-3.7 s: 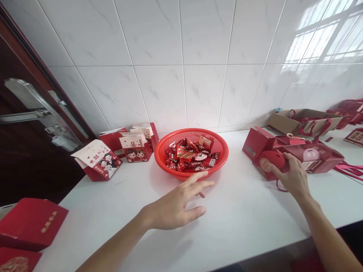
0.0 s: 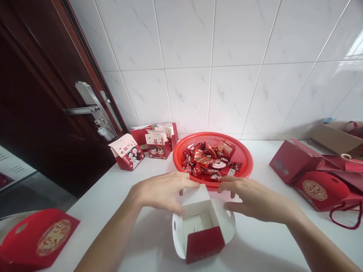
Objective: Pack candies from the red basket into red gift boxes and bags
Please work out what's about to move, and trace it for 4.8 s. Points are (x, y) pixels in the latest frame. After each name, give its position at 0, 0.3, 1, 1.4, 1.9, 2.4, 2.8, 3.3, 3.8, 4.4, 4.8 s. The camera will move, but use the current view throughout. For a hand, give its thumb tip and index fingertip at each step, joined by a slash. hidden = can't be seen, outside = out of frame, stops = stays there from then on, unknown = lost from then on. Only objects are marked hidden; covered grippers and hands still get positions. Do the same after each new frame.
red gift box with white lining: (203, 229) (200, 219) stops
left hand: (184, 216)/(199, 195) (199, 200)/(208, 184) (195, 158)/(196, 160) (194, 158)/(196, 160) (195, 159)/(196, 162) (195, 160)/(196, 162) (195, 161)/(196, 163) (196, 161)/(198, 162) (198, 153)/(193, 159) (201, 154)/(196, 160) (194, 141)/(194, 147)
right hand: (225, 204)/(218, 197) (221, 196)/(219, 191) (211, 160)/(206, 155) (210, 170)/(201, 160) (217, 153)/(216, 153) (221, 146)/(217, 145) (216, 154)/(208, 154) (211, 157)/(209, 160) (197, 153)/(198, 152) (198, 149)/(202, 149) (197, 146)/(203, 147)

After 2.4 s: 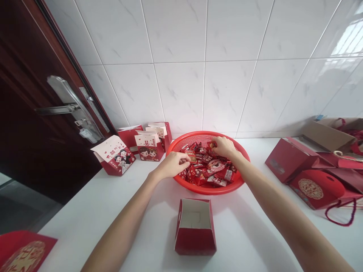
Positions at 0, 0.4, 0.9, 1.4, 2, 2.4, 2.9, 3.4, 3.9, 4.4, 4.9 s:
bunch of red and white candy packets: hidden hidden hidden (191, 153) (191, 153) (189, 146) (186, 143) (187, 145) (188, 145) (187, 146) (191, 147)
left hand: (189, 163)/(191, 165) (190, 163)/(191, 165) (191, 164)/(193, 165) (193, 155)/(187, 162) (195, 156)/(191, 163) (188, 143)/(189, 149) (183, 141)/(179, 146) (184, 142)/(181, 147) (186, 143)/(183, 147) (185, 142)/(182, 147) (191, 148)/(186, 149)
right hand: (216, 146)/(212, 145) (212, 154)/(204, 154) (206, 158)/(204, 161) (192, 155)/(193, 154) (192, 152)/(197, 150) (192, 148)/(198, 149) (204, 164)/(197, 153) (202, 151)/(200, 152) (199, 160)/(198, 157) (200, 143)/(205, 144) (194, 139)/(196, 140)

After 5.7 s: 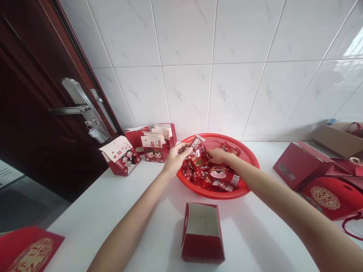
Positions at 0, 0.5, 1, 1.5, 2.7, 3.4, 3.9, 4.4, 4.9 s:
left hand: (196, 148)/(192, 147) (195, 149)/(192, 147) (196, 149)/(193, 148) (197, 151)/(195, 149) (200, 156)/(192, 156) (199, 154)/(191, 154) (195, 151)/(192, 145) stops
right hand: (204, 160)/(203, 156) (205, 164)/(202, 161) (206, 165)/(202, 161) (212, 134)/(212, 133) (202, 142)/(204, 141) (201, 142)/(203, 142) (202, 143)/(205, 146) (202, 181)/(196, 170) (203, 166)/(200, 163)

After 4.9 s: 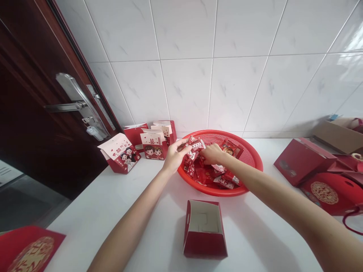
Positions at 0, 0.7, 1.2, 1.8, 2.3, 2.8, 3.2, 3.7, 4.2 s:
right hand: (204, 163)/(201, 160) (211, 171)/(208, 169) (233, 186)/(227, 193) (216, 149)/(210, 150) (222, 151)/(220, 147) (219, 151)/(218, 152) (218, 143)/(217, 143) (226, 149)/(223, 145) (218, 158)/(209, 147)

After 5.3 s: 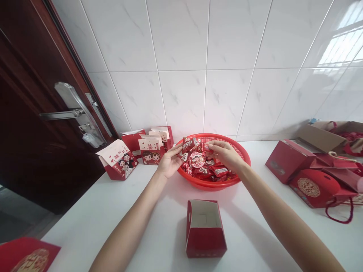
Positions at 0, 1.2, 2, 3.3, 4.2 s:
red gift box with white lining: (205, 229) (205, 229) (205, 229) (214, 238) (214, 233)
bunch of red and white candy packets: (189, 147) (199, 191) (189, 220) (180, 218) (185, 215)
handful of red wrapped candies: (211, 151) (231, 159) (234, 245) (210, 219) (215, 222)
left hand: (185, 147)/(185, 142) (196, 180)/(207, 176) (192, 208)/(200, 221) (199, 241)/(202, 219) (196, 242)/(203, 211)
right hand: (208, 143)/(206, 146) (240, 159)/(237, 158) (247, 259)/(236, 270) (220, 223)/(216, 230) (224, 210)/(212, 222)

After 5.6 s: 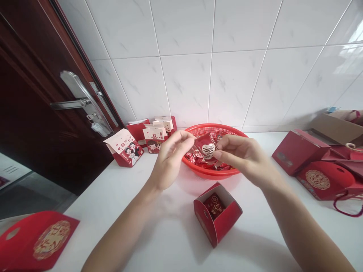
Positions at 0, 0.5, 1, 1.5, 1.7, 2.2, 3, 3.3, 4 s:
red gift box with white lining: (218, 214) (219, 217) (220, 220) (218, 220) (218, 218) (219, 212) (221, 218) (219, 215) (226, 213)
bunch of red and white candy packets: (206, 147) (213, 197) (218, 207) (217, 216) (217, 216) (217, 216) hidden hidden hidden
left hand: (193, 137)/(197, 144) (215, 198)/(210, 205) (215, 237)/(205, 201) (211, 236)/(210, 197) (212, 236)/(224, 194) (209, 226)/(219, 188) (220, 237)/(212, 216) (211, 211)/(211, 198) (222, 209)/(213, 205)
right hand: (211, 153)/(217, 156) (222, 191)/(223, 194) (227, 196)/(225, 205) (236, 200)/(239, 214) (237, 207)/(234, 212) (239, 206)/(222, 201) (233, 199)/(228, 194) (231, 202)/(227, 198) (225, 226)/(225, 196)

